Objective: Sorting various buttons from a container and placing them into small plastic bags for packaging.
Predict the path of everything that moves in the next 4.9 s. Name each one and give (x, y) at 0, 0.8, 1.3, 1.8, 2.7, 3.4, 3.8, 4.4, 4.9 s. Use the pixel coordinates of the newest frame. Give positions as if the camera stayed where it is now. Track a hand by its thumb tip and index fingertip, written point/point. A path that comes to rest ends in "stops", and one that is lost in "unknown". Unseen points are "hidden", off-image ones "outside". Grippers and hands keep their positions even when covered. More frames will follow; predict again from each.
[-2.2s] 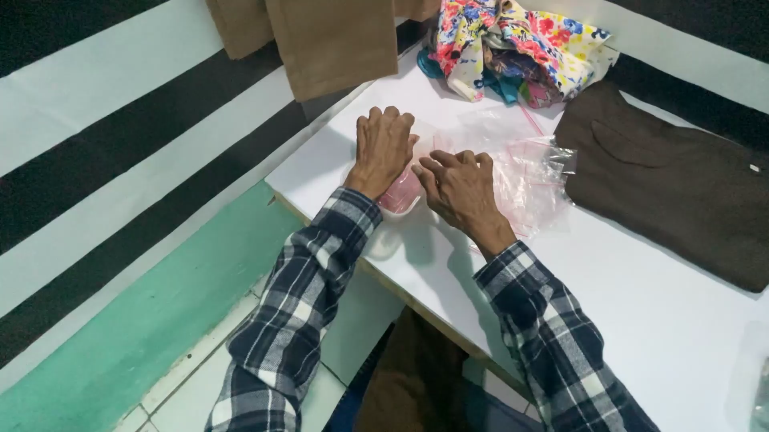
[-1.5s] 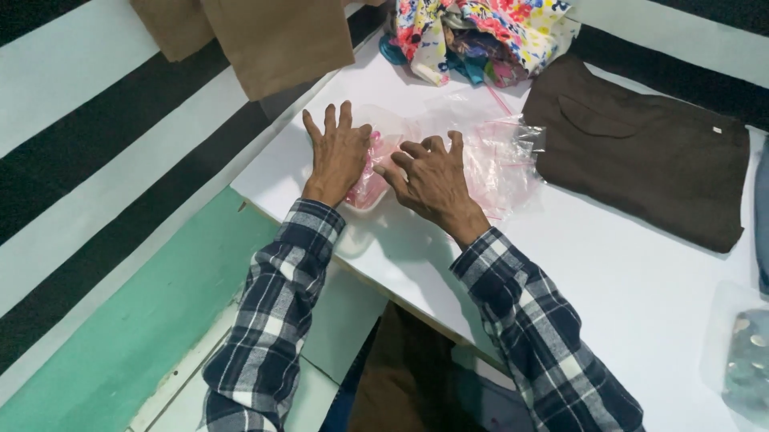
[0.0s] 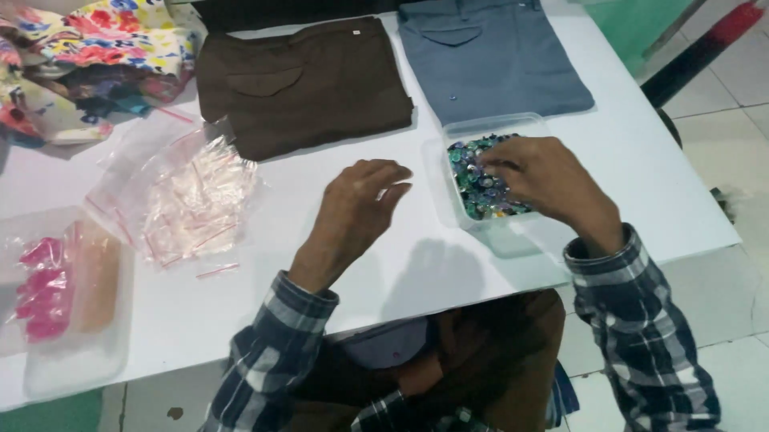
left hand: (406, 188)/(411, 176) (471, 167)/(484, 162) (485, 169)/(486, 159) (489, 172)/(490, 165) (491, 180)/(490, 174) (486, 184)/(489, 174) (478, 188)/(487, 169) (479, 186)/(489, 166) (478, 168)/(488, 162)
right hand: (493, 168)/(480, 159) (512, 170)/(496, 155) (513, 165)/(498, 156) (511, 168)/(499, 157) (509, 182)/(499, 172) (514, 189)/(502, 175) (500, 188)/(492, 179) (504, 186)/(495, 174) (485, 205)/(479, 202)

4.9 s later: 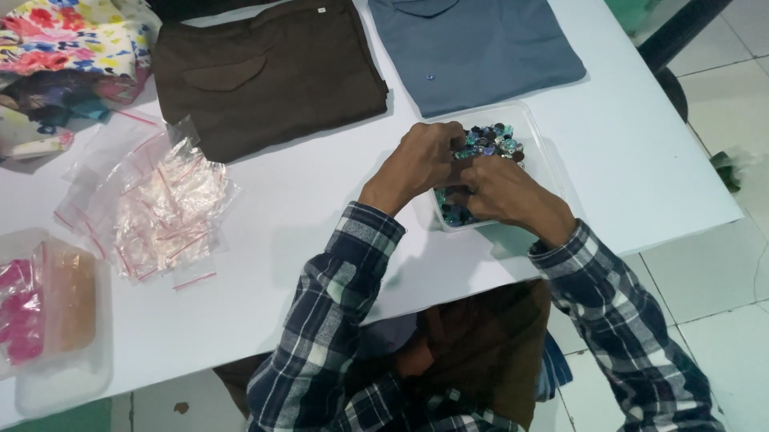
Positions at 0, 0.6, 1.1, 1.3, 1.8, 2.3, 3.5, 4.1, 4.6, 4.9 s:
left hand: (451, 161)/(461, 154) (459, 161)/(467, 158) (459, 163)/(470, 161) (470, 170)/(476, 162) (486, 177)/(489, 173) (460, 165)/(474, 153) (323, 208)/(317, 194) stops
right hand: (462, 197)/(457, 194) (502, 173)/(490, 167) (494, 170)/(483, 165) (506, 171)/(492, 161) (521, 177)/(505, 167) (503, 186)/(499, 180) (327, 202)/(321, 193) (324, 208)/(318, 190) (333, 211)/(326, 188) (332, 209)/(322, 193)

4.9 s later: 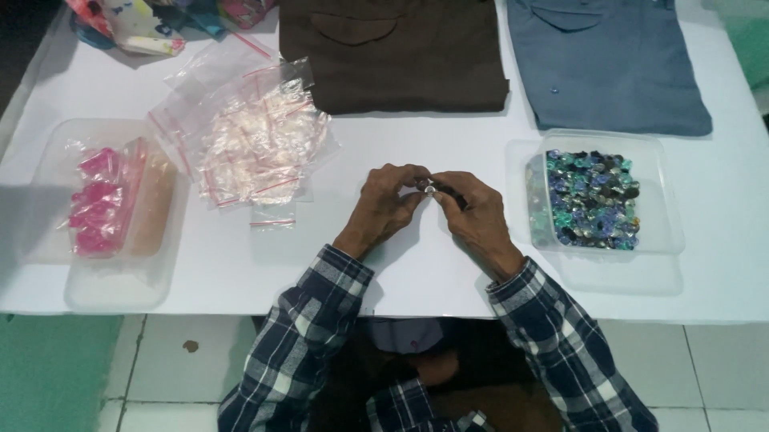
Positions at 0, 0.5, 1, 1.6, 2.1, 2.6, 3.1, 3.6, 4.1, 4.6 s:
left hand: (423, 194)/(430, 178) (437, 184)/(440, 162) (573, 177)/(600, 172) (572, 184)/(584, 174) (575, 184)/(580, 175) (570, 173)/(592, 161) (593, 173)/(612, 151) (586, 174)/(606, 153) (588, 165)/(601, 157) (592, 145)/(609, 131)
right hand: (438, 194)/(433, 175) (454, 194)/(449, 176) (640, 173)/(623, 161) (630, 183)/(617, 171) (642, 173)/(624, 162) (612, 184)/(601, 173) (621, 170)/(610, 162) (619, 174)/(607, 166) (629, 180)/(615, 166) (587, 185)/(574, 180)

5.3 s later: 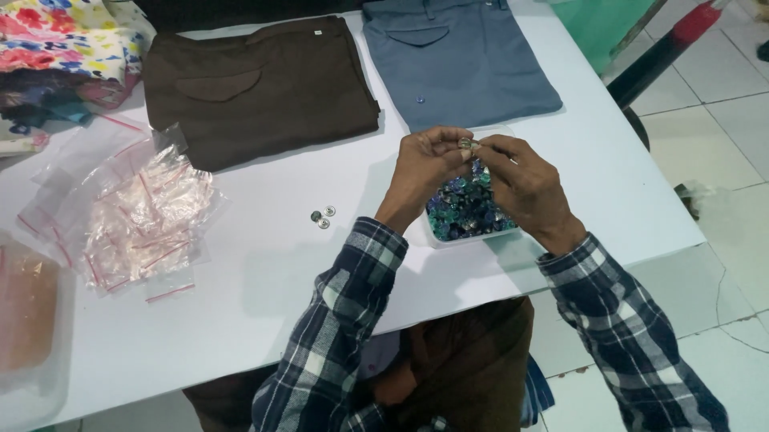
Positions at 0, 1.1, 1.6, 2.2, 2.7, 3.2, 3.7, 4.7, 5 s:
shiny metal buttons: (466, 144) (473, 163) (476, 159) (477, 155) (479, 152) (478, 156) (466, 145) (320, 208) (321, 213)
left hand: (473, 152)/(474, 132) (467, 170)/(479, 161) (470, 171)/(478, 156) (472, 165)/(474, 160) (474, 155)/(479, 147) (475, 151)/(480, 146) (459, 150)/(464, 135) (315, 217)/(320, 207) (312, 215)/(316, 206)
right hand: (488, 158)/(474, 155) (486, 171)/(480, 159) (488, 169)/(480, 158) (482, 177)/(480, 156) (489, 160)/(485, 148) (481, 169)/(482, 147) (477, 153)/(473, 139) (327, 203)/(325, 199) (326, 204)/(324, 202)

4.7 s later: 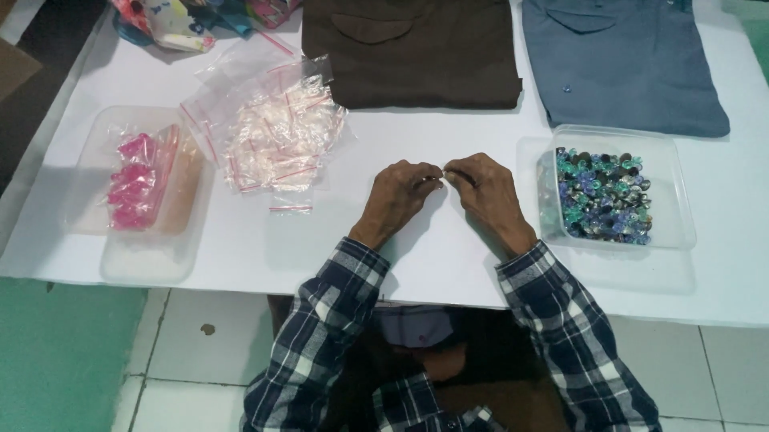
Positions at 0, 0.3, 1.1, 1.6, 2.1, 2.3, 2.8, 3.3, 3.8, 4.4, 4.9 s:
shiny metal buttons: (441, 175) (440, 180) (451, 173) (448, 176) (439, 173) (438, 174) (442, 177) hidden hidden (458, 176) (458, 176)
left hand: (434, 182)/(442, 175) (432, 180)/(439, 172) (427, 165)/(430, 158) (426, 173)/(435, 164) (426, 196)/(427, 154) (428, 193)/(434, 160) (439, 194)/(443, 163) (526, 186)/(536, 173) (568, 153)/(589, 153) (578, 159)/(582, 167) (592, 161)/(605, 162)
right hand: (450, 173)/(447, 168) (449, 173)/(445, 171) (458, 171)/(449, 155) (457, 175)/(444, 162) (449, 187)/(443, 164) (447, 184)/(442, 165) (449, 184)/(445, 164) (548, 205)/(538, 194) (578, 172)/(585, 170) (622, 202)/(614, 193) (635, 186)/(616, 172)

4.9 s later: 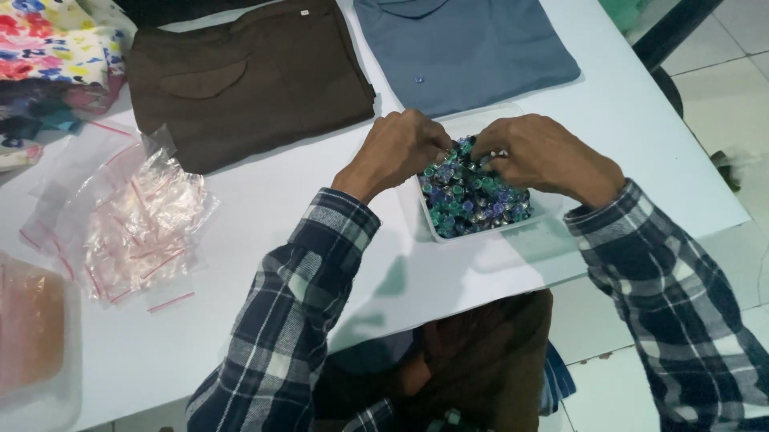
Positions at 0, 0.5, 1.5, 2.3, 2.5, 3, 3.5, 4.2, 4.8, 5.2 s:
left hand: (441, 155)/(454, 151) (440, 150)/(450, 140) (436, 147)/(443, 134) (440, 149)/(451, 135) (441, 147)/(447, 133) (437, 162)/(446, 156) stops
right hand: (487, 166)/(470, 156) (483, 165)/(468, 158) (457, 169)/(442, 163) (459, 155)/(453, 141) (460, 155)/(453, 141) (483, 173)/(465, 163) (500, 194)/(479, 196) (487, 172)/(480, 161) (467, 157)/(460, 149) (471, 162)/(464, 165)

